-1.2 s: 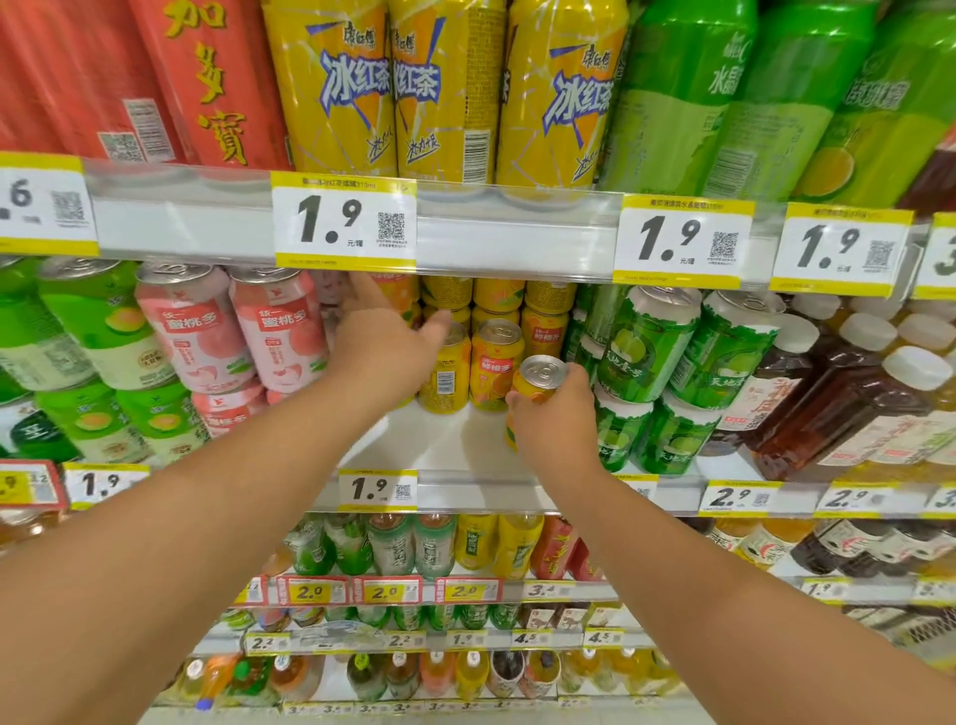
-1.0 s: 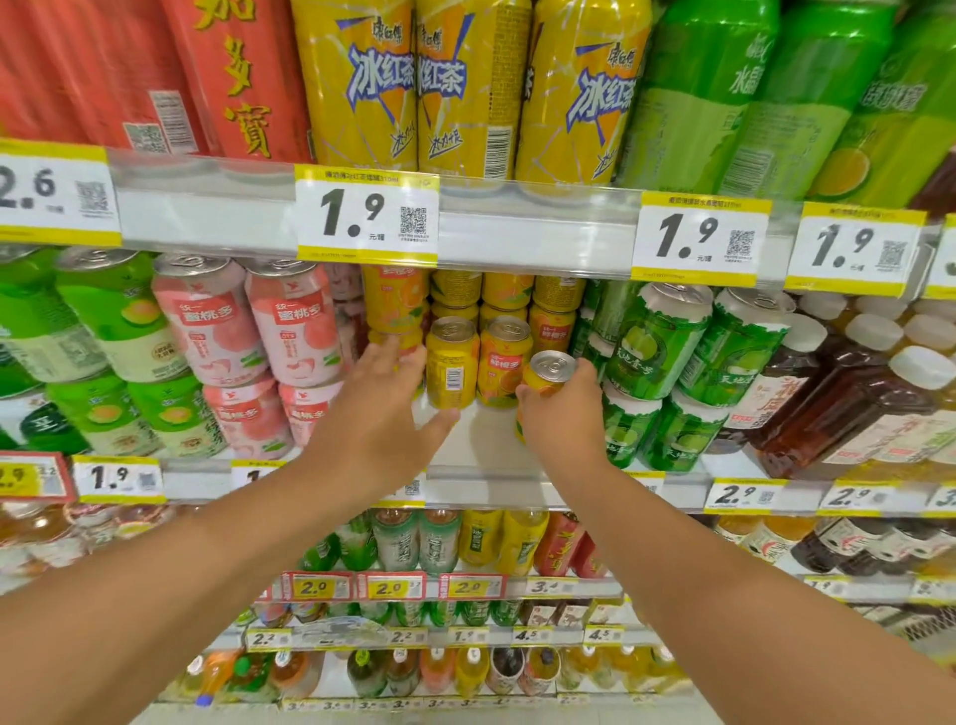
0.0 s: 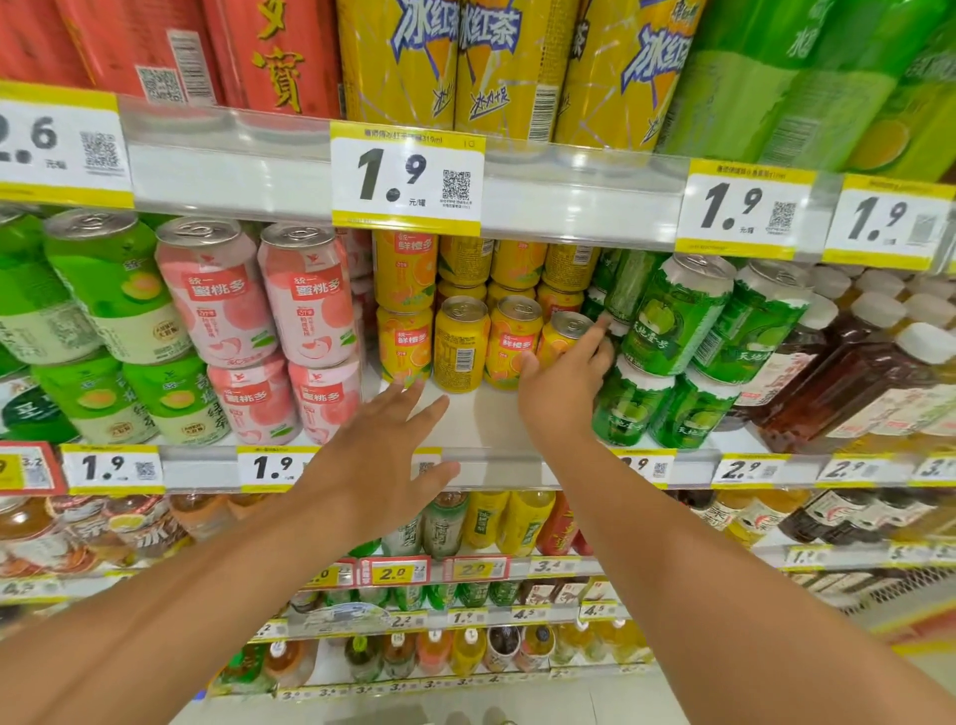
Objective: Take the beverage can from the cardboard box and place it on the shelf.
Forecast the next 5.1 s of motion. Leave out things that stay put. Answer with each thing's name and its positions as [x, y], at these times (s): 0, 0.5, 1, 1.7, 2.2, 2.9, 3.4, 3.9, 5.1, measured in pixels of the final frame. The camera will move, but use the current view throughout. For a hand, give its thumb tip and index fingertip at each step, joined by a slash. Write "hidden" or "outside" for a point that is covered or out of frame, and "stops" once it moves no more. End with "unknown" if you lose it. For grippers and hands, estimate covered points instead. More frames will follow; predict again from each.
yellow orange-juice can: outside outside outside outside outside outside outside outside [637, 718]
left hand: [457, 457]/[448, 386] [463, 465]/[458, 395] [460, 469]/[454, 400] [500, 568]/[465, 490] outside/[495, 648] outside outside/[475, 712] outside/[455, 715] outside/[515, 685]
right hand: [528, 351]/[610, 320] [545, 405]/[548, 391] [532, 398]/[547, 378] [557, 536]/[562, 468] [580, 693]/[573, 617] outside/[527, 705] outside/[504, 711] outside/[506, 709] outside/[624, 673]

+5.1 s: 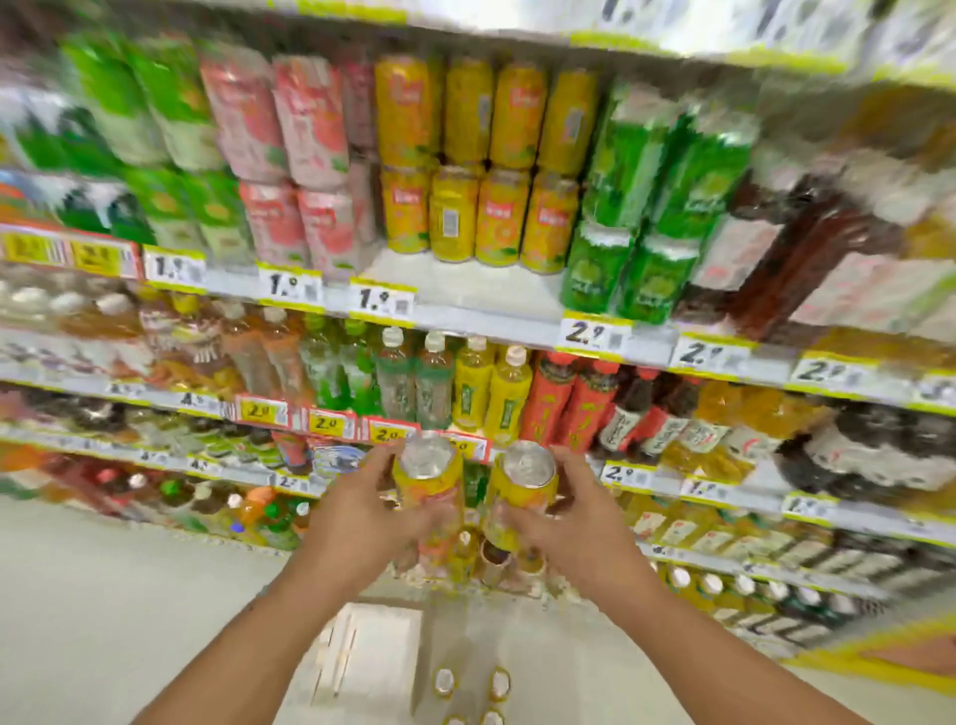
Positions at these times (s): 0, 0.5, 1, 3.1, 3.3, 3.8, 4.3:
yellow orange-juice can: [429, 481] [447, 285] [392, 168] [458, 123] [457, 127] [453, 117] [450, 117]
yellow orange-juice can: [521, 492] [591, 299] [508, 189] [502, 142] [504, 138] [508, 129] [508, 129]
left hand: [455, 515]/[428, 453] [482, 302]/[450, 246] [419, 187]/[399, 131] [480, 100]/[433, 117] [476, 111]/[421, 108] [472, 119]/[424, 98] [451, 176]/[428, 136]
right hand: [494, 513]/[522, 462] [557, 309]/[593, 241] [481, 185]/[528, 148] [490, 89]/[509, 86] [488, 110]/[521, 101] [488, 105]/[526, 104] [489, 163]/[536, 153]

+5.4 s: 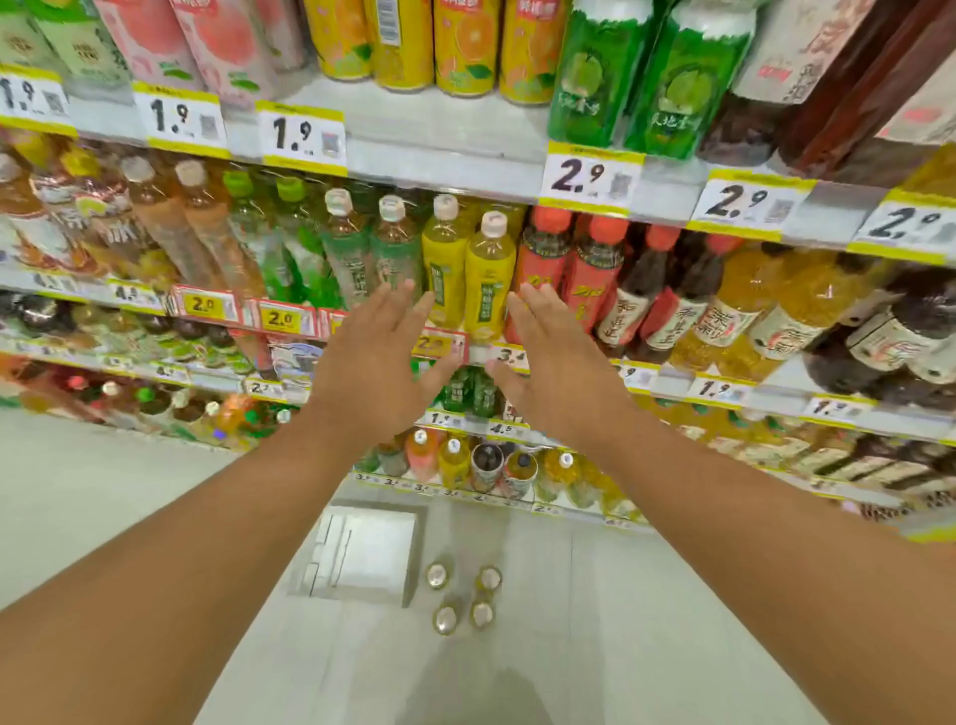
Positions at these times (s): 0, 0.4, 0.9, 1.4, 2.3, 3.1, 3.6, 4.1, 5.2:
yellow orange-juice can: [438, 574] [438, 574] [438, 574] [438, 574] [439, 574] [407, 493] [283, 249] outside outside
yellow orange-juice can: [488, 578] [488, 578] [488, 578] [488, 578] [486, 578] [469, 506] [423, 270] outside outside
left hand: [452, 357]/[424, 297] [443, 479]/[424, 432] [453, 539]/[442, 504] [456, 576]/[445, 539] [446, 591]/[435, 562] [428, 512]/[409, 469] [340, 275]/[298, 199] [361, 33]/outside outside
right hand: [491, 358]/[519, 292] [471, 473]/[489, 424] [472, 531]/[485, 496] [476, 565]/[487, 530] [476, 596]/[489, 570] [455, 517]/[478, 479] [400, 274]/[429, 224] outside outside

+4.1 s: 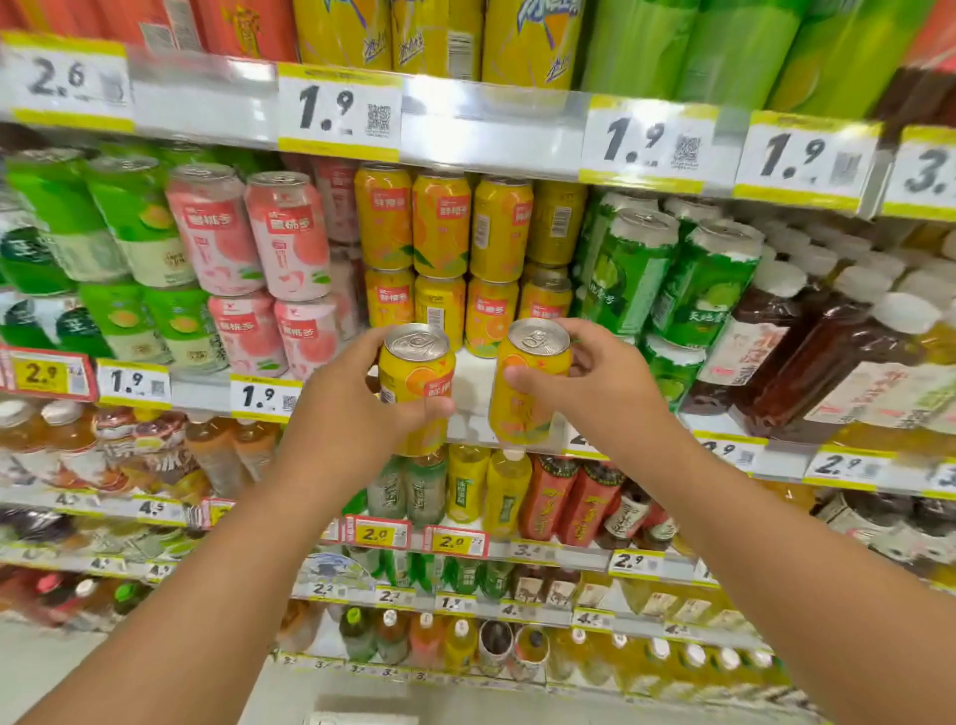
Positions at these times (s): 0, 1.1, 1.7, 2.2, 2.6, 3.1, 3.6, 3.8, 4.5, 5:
yellow orange-juice can: [415, 389] [385, 310] [381, 312] [383, 295] [380, 303] [382, 309] [381, 319] [386, 319] [392, 322] [393, 341]
yellow orange-juice can: [529, 380] [541, 286] [559, 256] [567, 238] [573, 231] [571, 221] [573, 228] [566, 237] stops
left hand: [454, 403]/[421, 342] [424, 335]/[412, 267] [418, 330]/[412, 272] [417, 311]/[411, 252] [413, 320]/[410, 260] [416, 326]/[412, 266] [414, 335]/[408, 276] [418, 332]/[408, 275] [424, 334]/[415, 281] [385, 343]/[353, 287]
right hand: [510, 373]/[528, 333] [510, 244]/[570, 231] [520, 217]/[583, 204] [533, 194]/[582, 190] [542, 189]/[595, 185] [547, 197]/[584, 181] [519, 246]/[581, 197] [495, 269]/[567, 225] [382, 366]/[404, 319] [379, 361]/[406, 323]

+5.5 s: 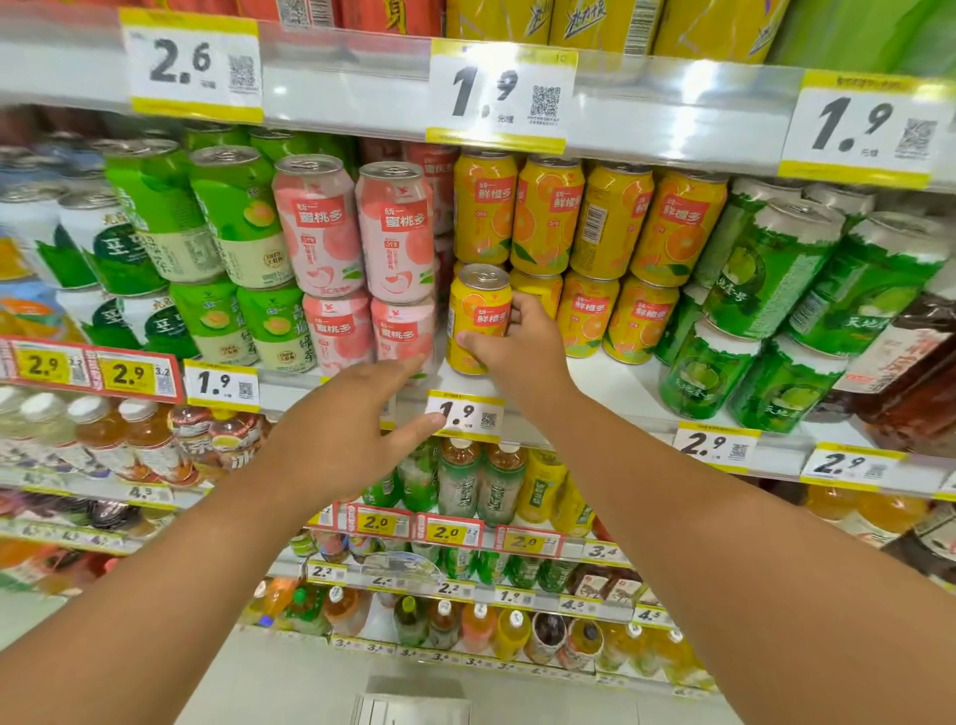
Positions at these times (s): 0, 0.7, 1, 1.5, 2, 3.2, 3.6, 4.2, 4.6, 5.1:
left hand: [441, 416]/[425, 345] [452, 446]/[434, 379] [462, 471]/[434, 400] [485, 613]/[458, 522] outside/[510, 709] outside outside outside outside outside
right hand: [454, 335]/[485, 304] [453, 351]/[480, 320] [495, 409]/[520, 351] [535, 605]/[547, 524] outside/[565, 707] outside outside outside outside outside

